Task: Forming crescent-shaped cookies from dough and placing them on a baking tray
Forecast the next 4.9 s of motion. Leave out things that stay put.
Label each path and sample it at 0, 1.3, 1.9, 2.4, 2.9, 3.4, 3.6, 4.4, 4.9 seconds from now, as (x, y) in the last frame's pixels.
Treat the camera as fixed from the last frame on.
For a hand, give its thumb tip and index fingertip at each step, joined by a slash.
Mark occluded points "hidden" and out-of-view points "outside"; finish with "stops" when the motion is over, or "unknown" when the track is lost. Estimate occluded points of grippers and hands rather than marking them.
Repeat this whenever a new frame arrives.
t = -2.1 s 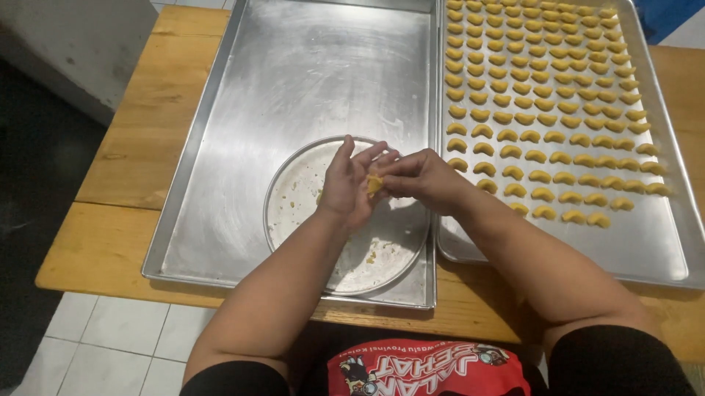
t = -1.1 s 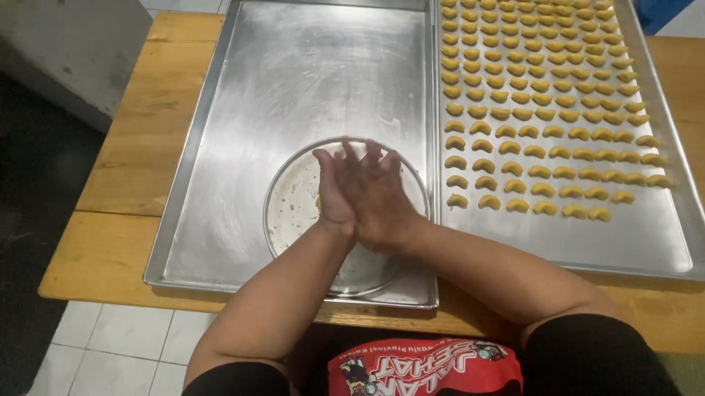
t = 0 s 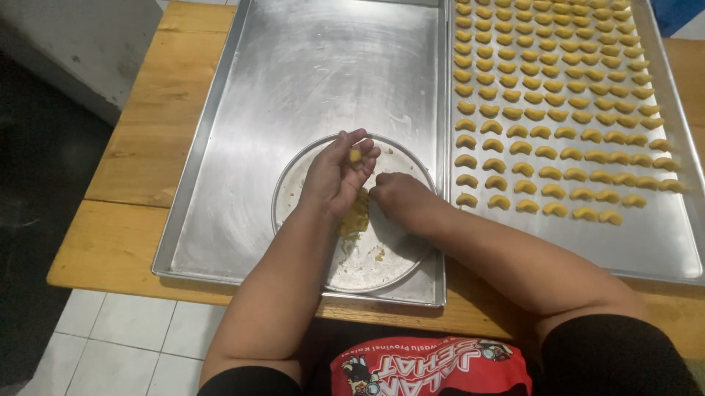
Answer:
left hand: (346, 135)/(362, 133) (333, 141)/(385, 139) (344, 149)/(440, 148) (352, 178)/(435, 135) (346, 160)/(431, 148) (340, 155)/(449, 133) (336, 160)/(446, 139) (345, 178)/(411, 141) (348, 170)/(427, 151)
right hand: (379, 198)/(379, 201) (367, 222)/(357, 152) (389, 166)/(414, 119) (380, 211)/(424, 121) (375, 214)/(407, 141) (351, 284)/(386, 172) (374, 212)/(423, 130) (367, 260)/(394, 164) (362, 227)/(407, 144)

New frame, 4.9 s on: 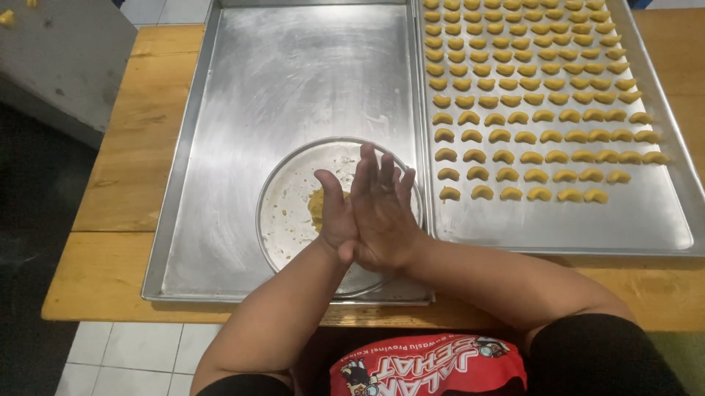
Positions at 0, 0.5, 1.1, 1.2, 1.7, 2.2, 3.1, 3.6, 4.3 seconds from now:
small yellow dough piece: hidden (370, 200) (432, 237) (454, 234) (548, 217) (655, 175) hidden hidden (644, 176)
left hand: (314, 179)/(389, 151) (302, 169)/(384, 149) (412, 177)/(434, 163) (446, 181)/(458, 168) (530, 172)/(525, 165) (646, 190)/(608, 187) (636, 195)/(599, 195) (620, 188)/(598, 184) (318, 143)/(319, 133)
right hand: (338, 233)/(374, 146) (393, 178)/(390, 156) (428, 245)/(427, 227) (447, 239)/(446, 225) (539, 217)/(539, 205) (649, 178)/(655, 168) (638, 181)/(632, 175) (635, 175)/(636, 161) (390, 214)/(376, 198)

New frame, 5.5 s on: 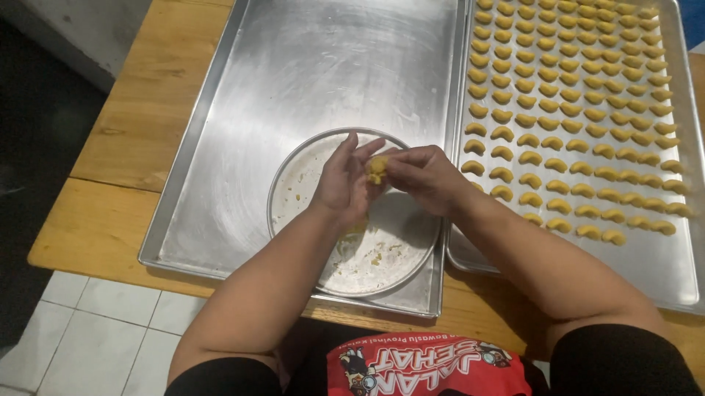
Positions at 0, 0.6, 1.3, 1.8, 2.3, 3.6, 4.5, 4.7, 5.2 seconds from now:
small yellow dough piece: (377, 168) (367, 186) hidden hidden hidden hidden hidden hidden (460, 231)
left hand: (354, 135)/(382, 141) (312, 132)/(403, 133) (426, 146)/(507, 132) (422, 148)/(498, 155) (421, 152)/(506, 160) (439, 162)/(524, 180) (426, 154)/(505, 156) (423, 153)/(488, 156) (413, 150)/(506, 159)
right hand: (381, 169)/(373, 163) (401, 157)/(393, 137) (421, 264)/(451, 164) (430, 239)/(468, 166) (437, 234)/(481, 155) (421, 267)/(460, 180) (459, 219)/(489, 140) (429, 277)/(457, 181) (447, 261)/(481, 168)

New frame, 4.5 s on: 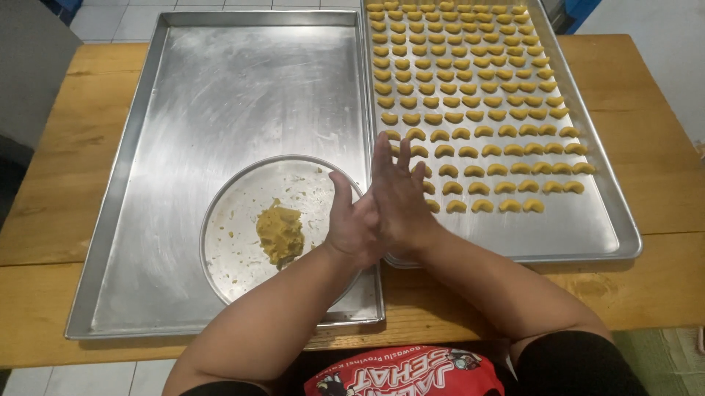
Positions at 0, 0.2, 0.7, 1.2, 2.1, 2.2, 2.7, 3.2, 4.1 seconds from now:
left hand: (322, 169)/(397, 157) (322, 169)/(380, 160) (313, 168)/(399, 159) (313, 166)/(396, 155) (327, 169)/(398, 168) (334, 171)/(398, 172) (325, 175)/(393, 167) (308, 171)/(390, 164) (311, 175)/(393, 164)
right hand: (364, 223)/(380, 145) (352, 285)/(354, 188) (367, 266)/(376, 172) (370, 225)/(376, 155) (365, 197)/(368, 153) (355, 213)/(356, 166) (350, 231)/(346, 183) (360, 247)/(354, 181) (367, 245)/(369, 170)

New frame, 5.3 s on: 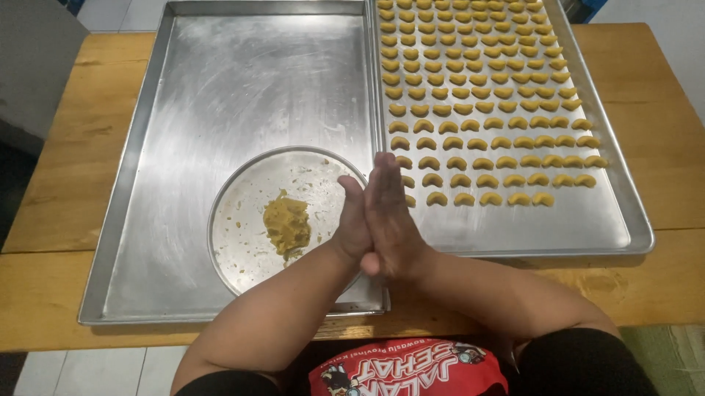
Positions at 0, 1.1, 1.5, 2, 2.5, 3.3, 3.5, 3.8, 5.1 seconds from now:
small yellow dough piece: hidden hidden hidden (385, 205) (370, 195) (378, 199) (381, 204) (409, 203) (561, 198)
left hand: (333, 181)/(405, 156) (327, 175)/(418, 168) (332, 172)/(424, 152) (330, 171)/(409, 164) (303, 162)/(374, 151) (338, 174)/(361, 153) (347, 177)/(366, 154) (372, 175)/(376, 155) (556, 204)/(540, 199)
right hand: (370, 272)/(374, 170) (362, 267)/(378, 164) (371, 232)/(397, 147) (417, 179)/(434, 105) (369, 208)/(369, 188) (381, 207)/(377, 192) (385, 206)/(383, 196) (413, 205)/(413, 194) (567, 199)/(566, 188)

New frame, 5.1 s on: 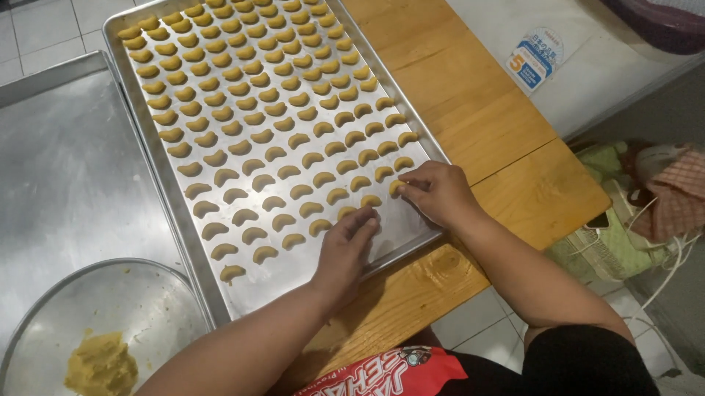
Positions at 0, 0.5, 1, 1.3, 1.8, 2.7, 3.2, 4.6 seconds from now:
small yellow dough piece: hidden hidden hidden hidden hidden (150, 331) (125, 350) (80, 360)
left hand: (373, 216)/(370, 206) (373, 217)/(370, 206) (255, 241)/(262, 221) (39, 316)/(61, 282) (6, 326)/(31, 297) (22, 322)/(54, 291) (83, 307)/(154, 270) outside/(63, 274)
right hand: (402, 187)/(397, 176) (403, 194)/(400, 174) (328, 228)/(316, 220) (225, 309)/(207, 304) (153, 370)/(116, 352) (147, 333)/(151, 329) (109, 363)/(113, 367) (170, 348)/(175, 343)

